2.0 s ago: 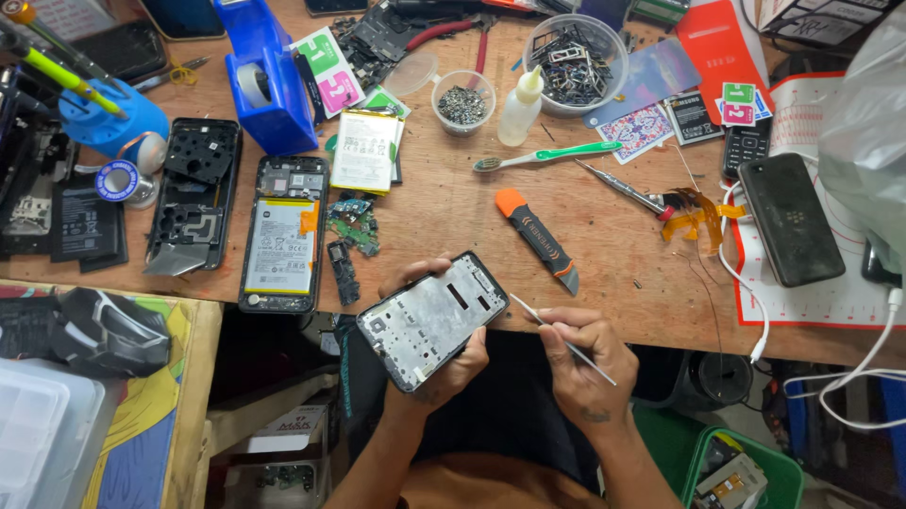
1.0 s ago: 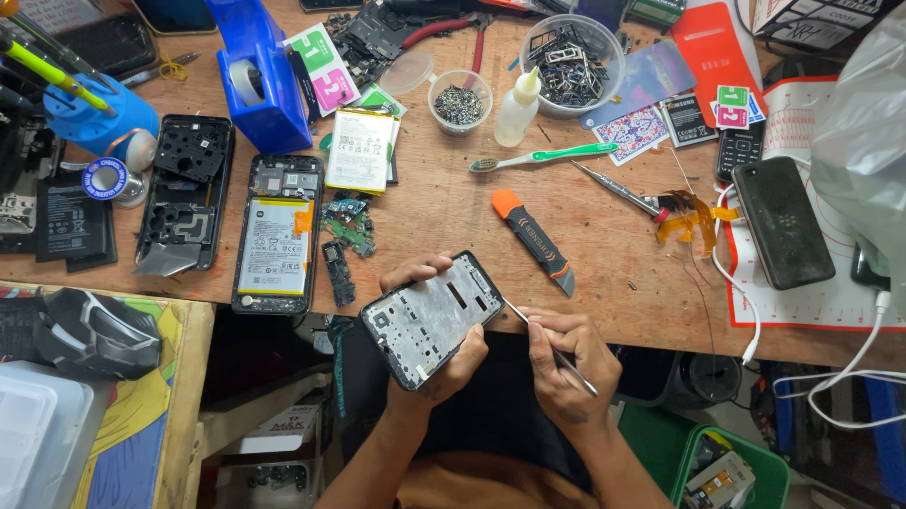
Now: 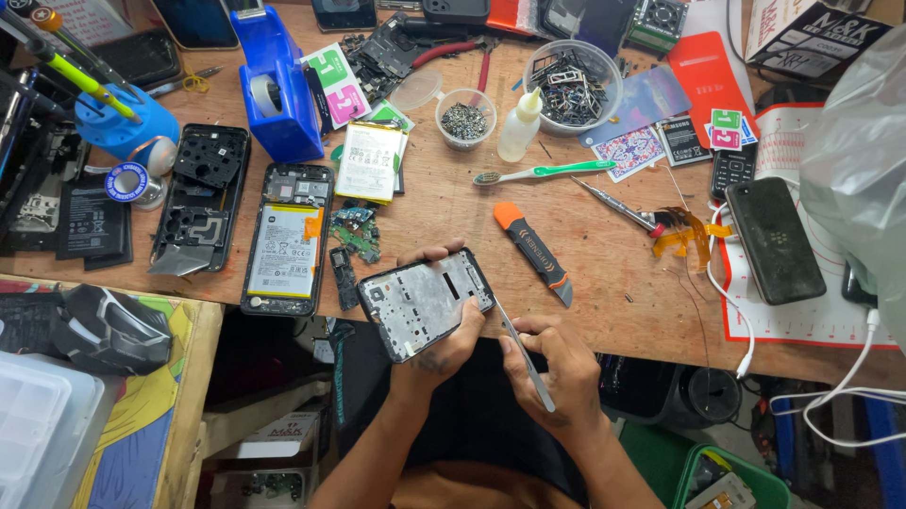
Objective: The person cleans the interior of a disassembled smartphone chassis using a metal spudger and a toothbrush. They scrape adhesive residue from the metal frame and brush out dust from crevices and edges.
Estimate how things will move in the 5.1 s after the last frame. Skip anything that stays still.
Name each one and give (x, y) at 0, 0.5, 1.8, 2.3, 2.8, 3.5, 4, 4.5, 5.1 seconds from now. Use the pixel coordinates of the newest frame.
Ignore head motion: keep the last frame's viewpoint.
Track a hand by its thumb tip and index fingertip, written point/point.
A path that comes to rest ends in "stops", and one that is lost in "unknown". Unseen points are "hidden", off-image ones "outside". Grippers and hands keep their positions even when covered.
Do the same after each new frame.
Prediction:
thin metal tweezers (spudger): (522, 351) (530, 352) (527, 349) (517, 327) (514, 314) (508, 319) (508, 320) (507, 322) (508, 308)
left hand: (473, 305)/(444, 251) (467, 306)/(438, 252) (467, 306)/(437, 256) (467, 306)/(438, 256) (465, 306)/(437, 257) (462, 308)/(440, 258) (462, 301)/(441, 255) (465, 307)/(436, 255) (460, 304)/(457, 264)
right hand: (506, 339)/(526, 343) (517, 329)/(526, 332) (512, 327)/(521, 332) (499, 303)/(509, 308) (498, 296)/(505, 296) (492, 305)/(505, 310) (494, 309)/(506, 313) (492, 312)/(500, 306) (492, 296)/(505, 300)

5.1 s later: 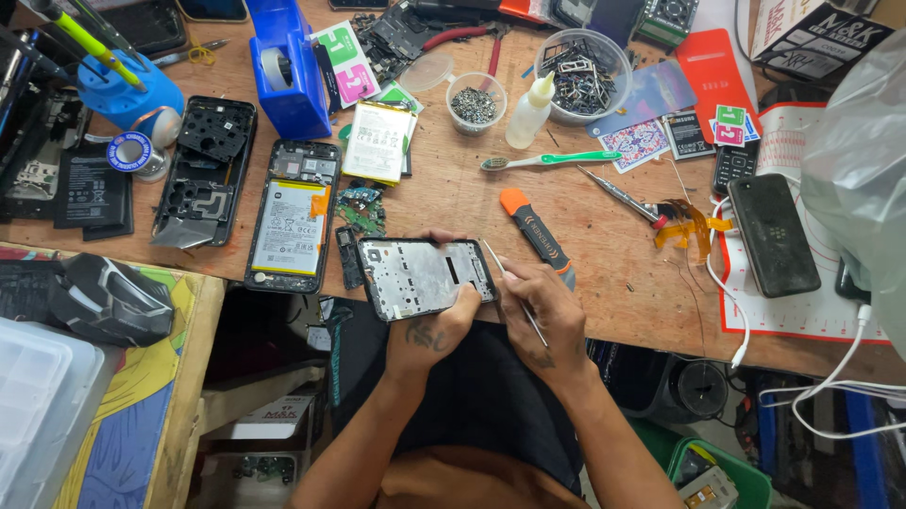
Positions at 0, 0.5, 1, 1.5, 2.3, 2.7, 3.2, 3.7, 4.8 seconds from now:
black and silver smartphone chassis: (428, 279) (432, 287) (425, 275) (425, 275) (427, 278) (430, 284) (419, 255) (433, 276) (425, 263)
thin metal tweezers (spudger): (515, 294) (516, 304) (518, 293) (517, 297) (515, 309) (519, 307) (521, 321) (523, 320) (519, 310)
left hand: (466, 289)/(466, 248) (473, 300)/(459, 251) (468, 289)/(472, 250) (464, 290)/(468, 277) (467, 294)/(465, 285) (467, 297)/(460, 294) (460, 278)/(459, 274) (459, 291)/(458, 296) (452, 286)/(455, 277)
right hand: (500, 282)/(513, 286) (504, 288)/(514, 292) (503, 278)/(509, 281) (500, 286)/(511, 281) (502, 293)/(514, 296) (505, 289)/(517, 291) (507, 300)/(516, 300) stops

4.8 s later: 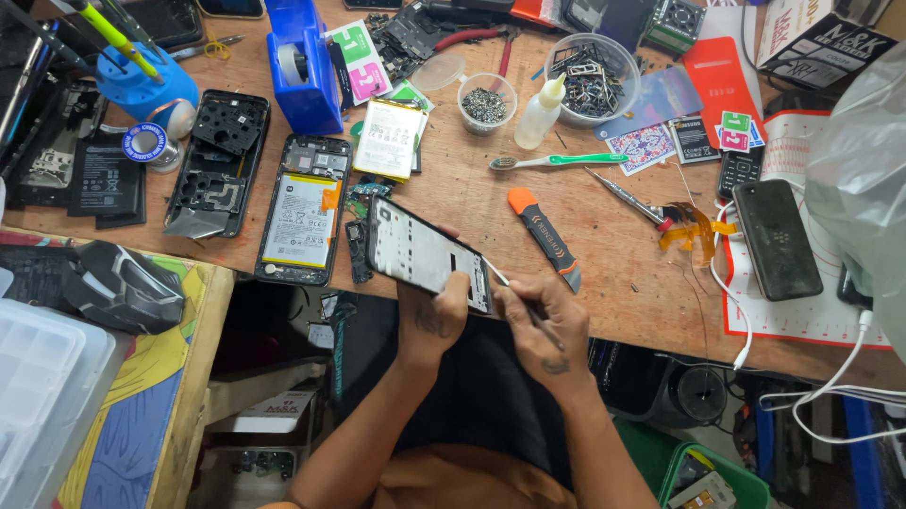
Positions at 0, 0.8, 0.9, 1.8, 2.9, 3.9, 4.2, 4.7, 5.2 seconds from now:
black and silver smartphone chassis: (430, 256) (447, 325) (452, 318) (455, 244) (451, 227) (451, 221) (449, 225) stops
thin metal tweezers (spudger): (522, 303) (532, 302) (533, 304) (545, 286) (539, 333) (518, 327) (517, 335) (513, 331) (523, 306)
left hand: (456, 279)/(460, 270) (477, 341)/(481, 286) (482, 341)/(491, 294) (453, 258)/(456, 266) (460, 258)/(438, 202) (458, 250)/(426, 194) stops
right hand: (505, 292)/(508, 287) (507, 296)/(509, 297) (509, 298)/(516, 302) (523, 286)/(520, 274) (523, 317)/(533, 314) (505, 307)/(516, 314) (506, 316)/(520, 322) (502, 321)/(509, 317) (508, 298)/(520, 291)

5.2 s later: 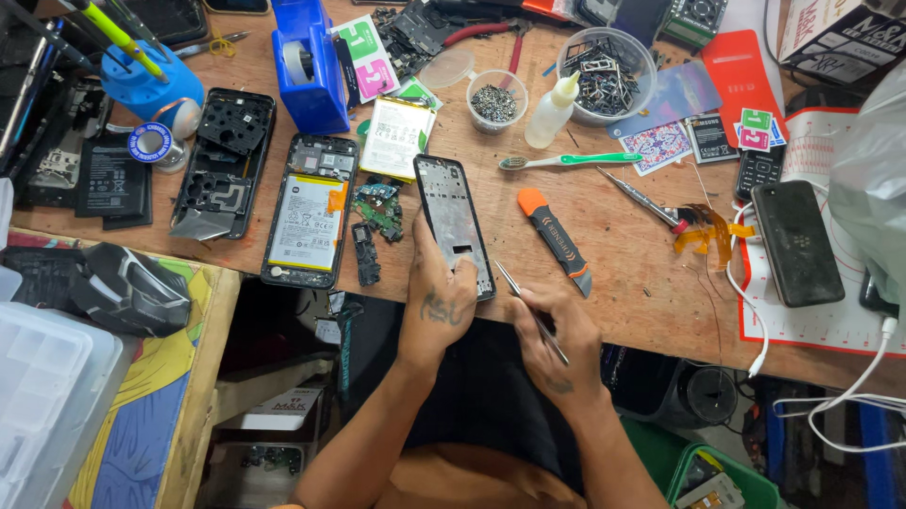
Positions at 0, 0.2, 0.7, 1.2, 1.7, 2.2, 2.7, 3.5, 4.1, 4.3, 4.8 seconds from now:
thin metal tweezers (spudger): (532, 312) (536, 340) (535, 340) (531, 339) (528, 346) (523, 332) (525, 330) (529, 339) (509, 292) (509, 284) (513, 298)
left hand: (461, 257)/(434, 203) (459, 259)/(430, 200) (457, 265)/(410, 198) (460, 261)/(397, 185) stops
right hand: (517, 304)/(529, 297) (523, 320)/(531, 319) (524, 320)/(530, 323) (520, 313)/(529, 325) (517, 320)/(529, 332) (512, 314)/(525, 322) (512, 309)/(523, 317) (514, 319)/(524, 329) (492, 276)/(505, 283) (493, 267)/(505, 274) (502, 280)/(514, 291)

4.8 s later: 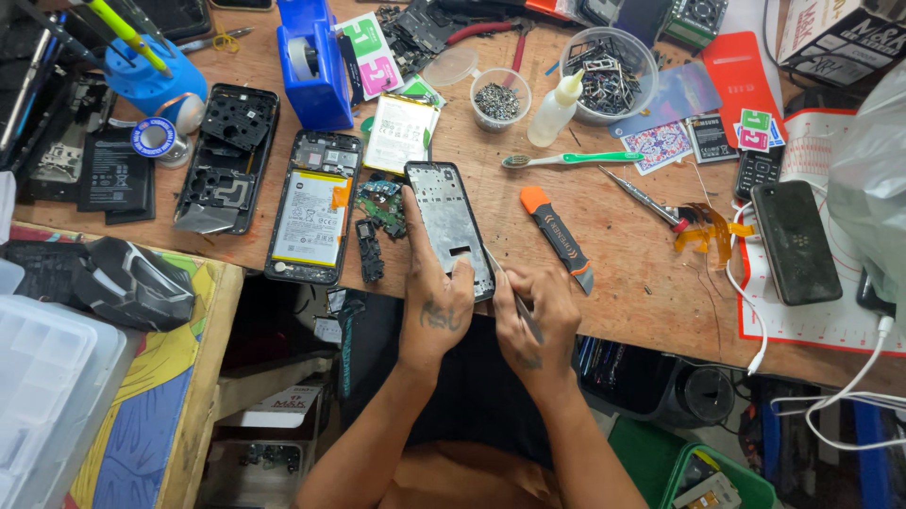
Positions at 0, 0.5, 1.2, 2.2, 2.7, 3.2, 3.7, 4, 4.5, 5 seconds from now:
black and silver smartphone chassis: (449, 235) (448, 234) (447, 237) (468, 285) stops
thin metal tweezers (spudger): (512, 293) (518, 315) (513, 298) (520, 303) (509, 274) (517, 290) (523, 310) (515, 265) (518, 265) (538, 252)
left hand: (458, 261)/(399, 185) (457, 261)/(400, 186) (458, 262)/(398, 188) (457, 251)/(412, 164) (455, 253)/(442, 208) (453, 254)/(439, 209) (454, 253)/(439, 207) (455, 257)/(440, 210) (454, 253)/(446, 216) (441, 241)/(438, 214)
right hand: (502, 274)/(513, 286) (503, 295)/(517, 309) (497, 282)/(507, 287) (506, 283)/(518, 290) (495, 256)/(508, 260) (504, 271)/(514, 272) (509, 291)/(518, 293) (498, 247)/(505, 250) (502, 248)/(509, 252) (522, 233)/(523, 238)

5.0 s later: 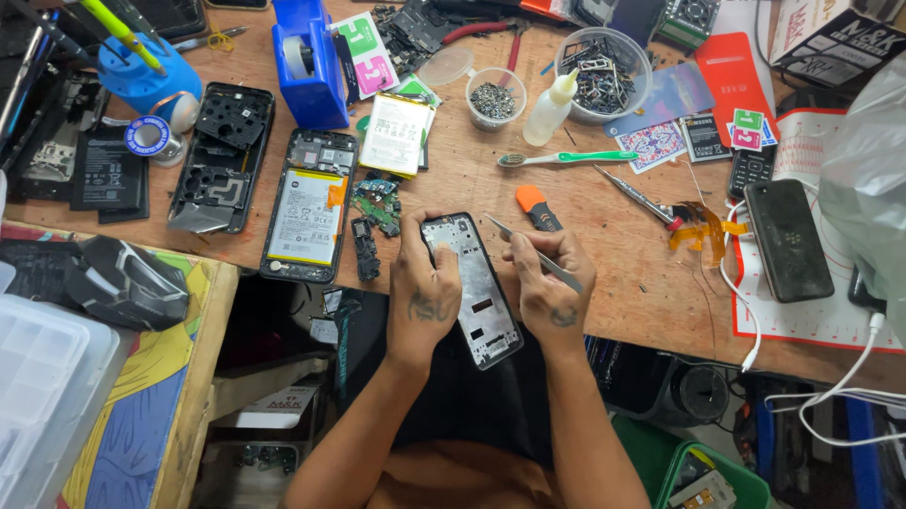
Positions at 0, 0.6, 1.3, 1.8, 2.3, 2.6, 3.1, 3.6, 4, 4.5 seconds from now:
black and silver smartphone chassis: (471, 290) (494, 373) (484, 354) (413, 291) stops
thin metal tweezers (spudger): (535, 254) (558, 277) (566, 298) (545, 299) (532, 341) (528, 341) (517, 329) (530, 337) (528, 336) (520, 322)
left hand: (439, 243)/(436, 216) (467, 317)/(476, 279) (477, 297)/(440, 221) (445, 295)/(427, 249) (443, 287)/(426, 241) (443, 296)/(424, 244) (440, 295)/(435, 261) (440, 295)/(423, 251) (440, 293)/(423, 250) (441, 289)/(445, 257)
right hand: (519, 235)/(520, 240) (517, 280)/(519, 262) (544, 282)/(541, 282) (550, 291)/(520, 264) (531, 326)/(519, 318) (530, 325)/(515, 315) (517, 317)/(508, 306) (527, 322)/(513, 312) (527, 319)/(513, 307) (519, 315)/(507, 304)

